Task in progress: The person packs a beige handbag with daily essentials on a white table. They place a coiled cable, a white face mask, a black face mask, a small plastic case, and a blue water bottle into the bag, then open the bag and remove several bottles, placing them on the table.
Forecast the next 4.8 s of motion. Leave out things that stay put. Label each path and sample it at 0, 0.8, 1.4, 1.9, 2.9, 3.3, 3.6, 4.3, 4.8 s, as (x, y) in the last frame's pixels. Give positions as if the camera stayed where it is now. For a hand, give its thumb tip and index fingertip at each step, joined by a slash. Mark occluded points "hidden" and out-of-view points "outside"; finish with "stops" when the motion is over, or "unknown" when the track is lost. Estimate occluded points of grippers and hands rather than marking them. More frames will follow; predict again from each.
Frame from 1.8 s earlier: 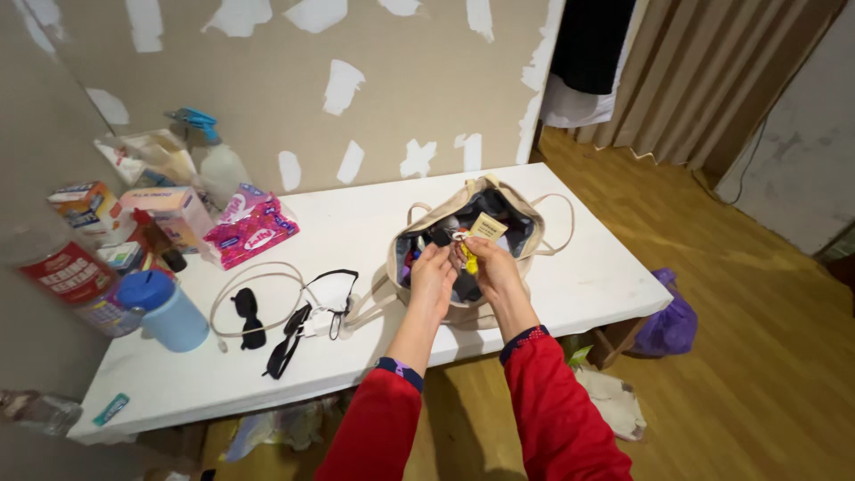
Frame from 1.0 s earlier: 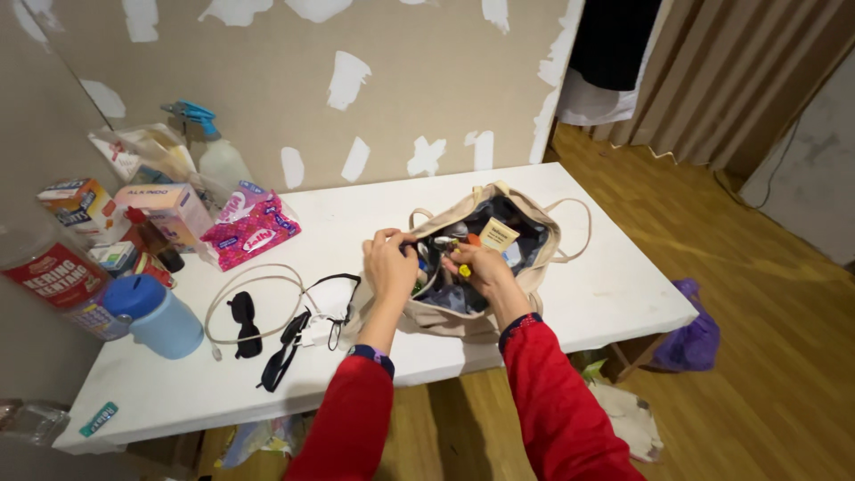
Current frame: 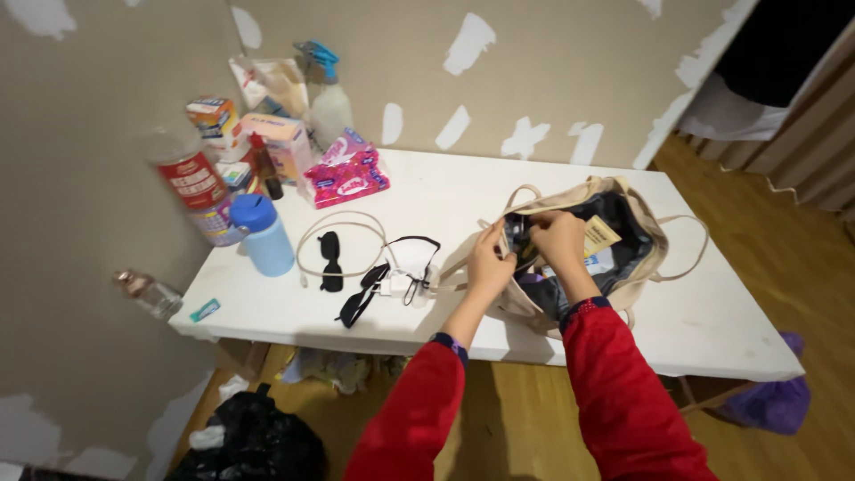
beige handbag: (581, 254) (570, 258) (568, 248) (562, 252) (559, 245) (551, 245) (558, 243) (580, 235) (613, 234)
left hand: (511, 256)/(502, 219) (506, 286)/(498, 241) (507, 230)/(508, 196) (495, 256)/(495, 210) (529, 261)/(529, 219) (543, 253)/(532, 227) (488, 213)/(488, 207) (493, 223)/(501, 214) (495, 228)/(496, 222)
right hand: (533, 229)/(533, 221) (623, 280)/(623, 269) (624, 251)/(623, 238) (615, 264)/(627, 240) (569, 212)/(578, 239) (554, 224)/(558, 219) (589, 215)/(579, 201) (649, 206)/(643, 205) (593, 245)/(593, 229)

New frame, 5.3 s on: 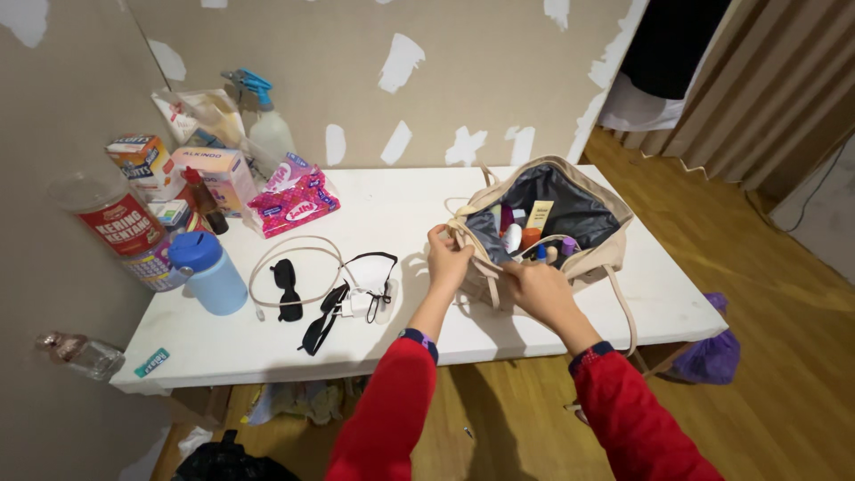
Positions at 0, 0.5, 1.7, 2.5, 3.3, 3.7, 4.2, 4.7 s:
black square sunglasses: (325, 319) (329, 318) (405, 251) (545, 194) (533, 219) hidden hidden hidden
black oval sunglasses: (287, 290) (287, 290) (287, 290) (287, 290) (287, 290) (287, 290) (287, 290) (276, 275)
left hand: (472, 247)/(445, 226) (328, 298)/(319, 288) (368, 251)/(371, 240) (499, 200)/(495, 181) (507, 228)/(498, 187) (421, 230)/(423, 221) (272, 302)/(270, 296) (266, 325)/(265, 310)
right hand: (512, 278)/(504, 268) (376, 294)/(372, 286) (448, 237)/(448, 232) (583, 186)/(576, 184) (566, 216)/(566, 211) (541, 204)/(540, 197) (332, 310)/(325, 302) (277, 306)/(270, 281)

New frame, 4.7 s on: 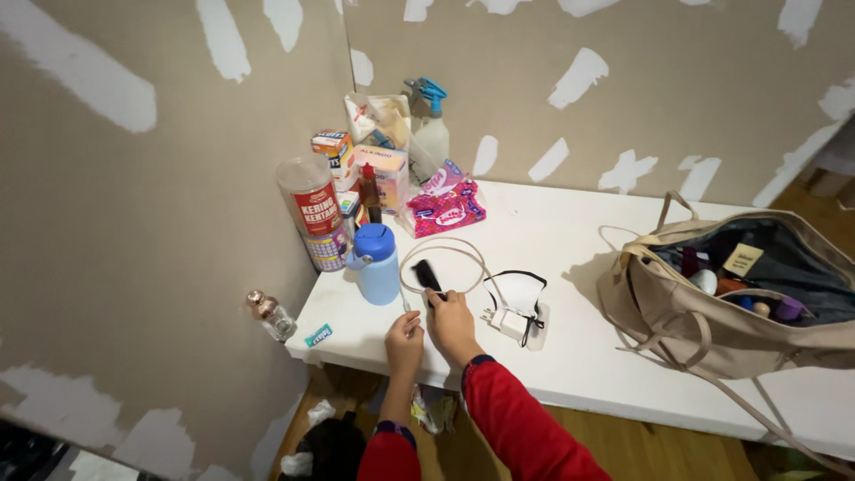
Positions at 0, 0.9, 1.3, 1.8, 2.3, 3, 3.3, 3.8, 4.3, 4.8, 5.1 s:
beige handbag: (737, 294) (737, 294) (737, 294) (737, 294) (737, 294) (725, 308) (745, 313) (770, 312) (762, 312) (783, 328) (780, 326)
black oval sunglasses: (430, 282) (456, 319) (476, 303) (602, 261) (711, 260) (710, 283) (724, 284) hidden hidden hidden hidden
left hand: (416, 327)/(417, 313) (456, 320)/(454, 324) (462, 301)/(462, 304) (557, 259)/(566, 257) (661, 254)/(659, 247) (596, 277)/(610, 282) (580, 269)/(583, 266) (580, 261)/(590, 254) (599, 264)/(599, 260) (593, 262)/(607, 260) (596, 254)/(601, 250)
right hand: (431, 312)/(430, 287) (483, 315)/(480, 303) (524, 301)/(512, 296) (686, 269)/(668, 259) (795, 260)/(785, 256) (755, 280)/(746, 276) (762, 289)/(767, 286) (640, 255)/(636, 235) (607, 266)/(608, 263) (612, 257)/(612, 260) (617, 244)/(615, 245)

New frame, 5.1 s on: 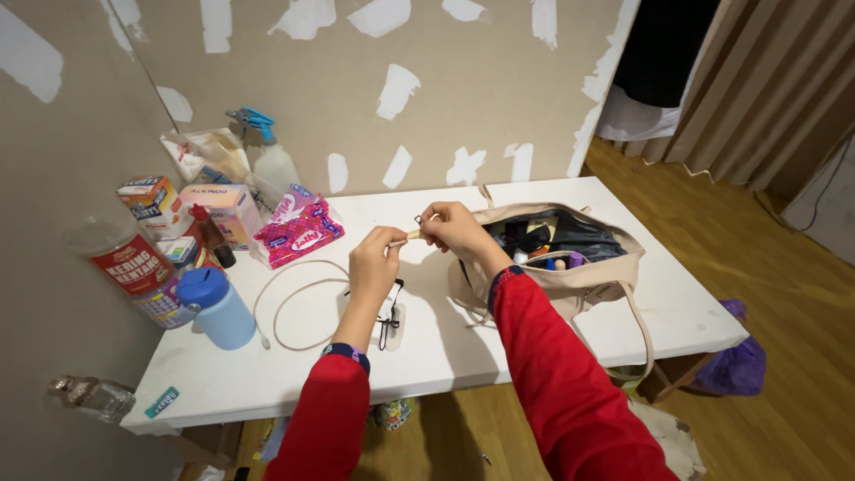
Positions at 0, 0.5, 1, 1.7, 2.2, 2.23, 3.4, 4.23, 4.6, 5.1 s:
beige handbag: (549, 265) (551, 263) (548, 267) (548, 266) (551, 269) (552, 269) (536, 257) (528, 252) (515, 252) (530, 263)
left hand: (400, 240)/(402, 236) (405, 229)/(404, 226) (401, 240)/(398, 236) (497, 241)/(492, 227) (470, 252)/(471, 248) (469, 253)/(470, 249) (465, 229)/(459, 227) (444, 232)/(441, 222) (432, 206)/(422, 202) (483, 250)/(494, 236)
right hand: (423, 226)/(424, 228) (435, 223)/(440, 223) (505, 222)/(507, 227) (520, 227)/(525, 227) (543, 235)/(551, 238) (546, 235)/(552, 238) (627, 219)/(633, 220) (636, 206)/(644, 210) (628, 210)/(634, 216) (617, 269)/(604, 237)

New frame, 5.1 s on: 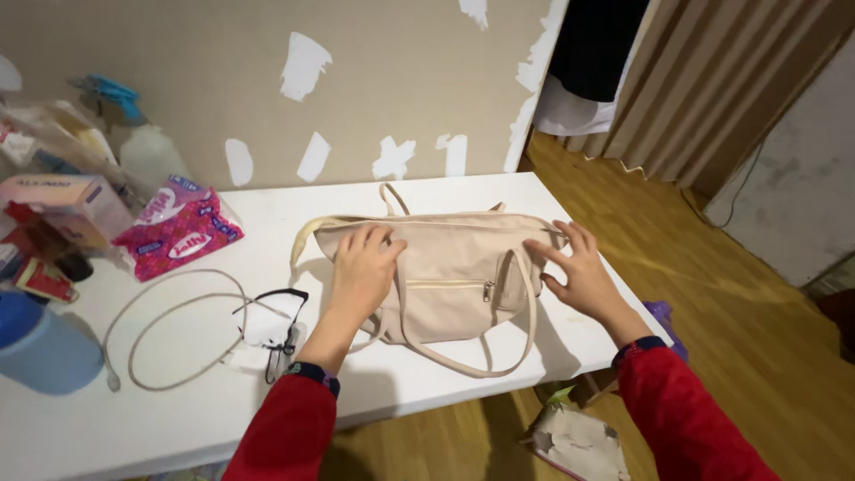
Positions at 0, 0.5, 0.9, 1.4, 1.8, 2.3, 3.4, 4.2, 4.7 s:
beige handbag: (448, 277) (441, 283) (442, 282) (433, 271) (432, 271) (433, 261) (433, 263) (430, 270) (424, 253)
left hand: (395, 261)/(406, 244) (392, 285)/(393, 263) (364, 191)/(373, 208) (457, 232)/(448, 215) (488, 290)/(475, 277) (459, 259)/(454, 260) (438, 299)/(441, 266) (424, 297)/(429, 290) (422, 272)/(425, 263)
right hand: (545, 278)/(532, 243) (515, 270)/(494, 259) (522, 226)/(516, 231) (519, 206)/(527, 200) (500, 276)/(535, 270) (518, 239)/(525, 252) (490, 273)/(482, 271) (448, 277)/(448, 253) (453, 261)/(451, 228)

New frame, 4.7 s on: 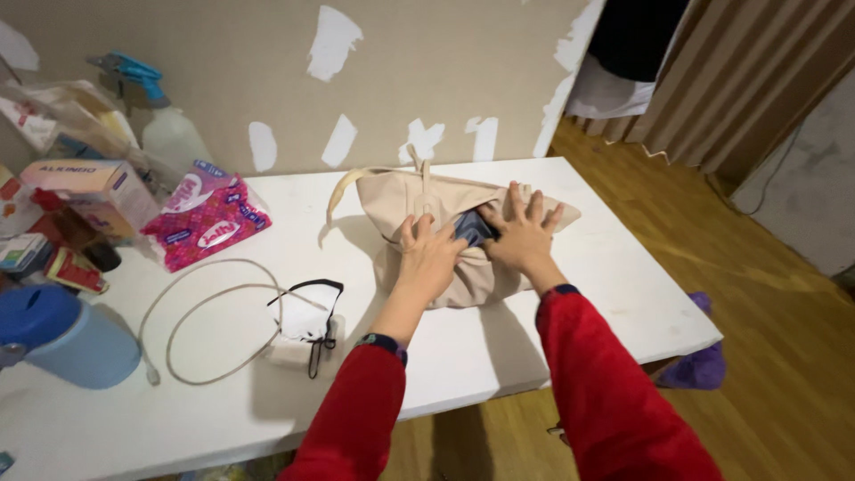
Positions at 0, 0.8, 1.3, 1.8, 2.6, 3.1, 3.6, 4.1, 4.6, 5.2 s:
beige charging cable: (212, 322) (212, 322) (220, 307) (239, 293) (327, 270) (328, 267) (336, 263) (333, 263) (343, 261) (346, 254)
left hand: (458, 257)/(462, 248) (226, 298)/(228, 290) (207, 328)/(192, 311) (235, 318)/(220, 316) (346, 263)/(350, 242) (337, 243)/(345, 227) (332, 238)/(346, 225) (330, 226)/(341, 211) (347, 237)/(349, 223) (344, 245)/(373, 274)
right hand: (486, 245)/(483, 210) (301, 297)/(283, 286) (311, 296)/(312, 294) (325, 282)/(325, 279) (360, 238)/(354, 247) (347, 237)/(341, 222) (362, 225)/(361, 225) (346, 263)/(337, 252) (350, 247)/(348, 251) (349, 223)/(346, 228)

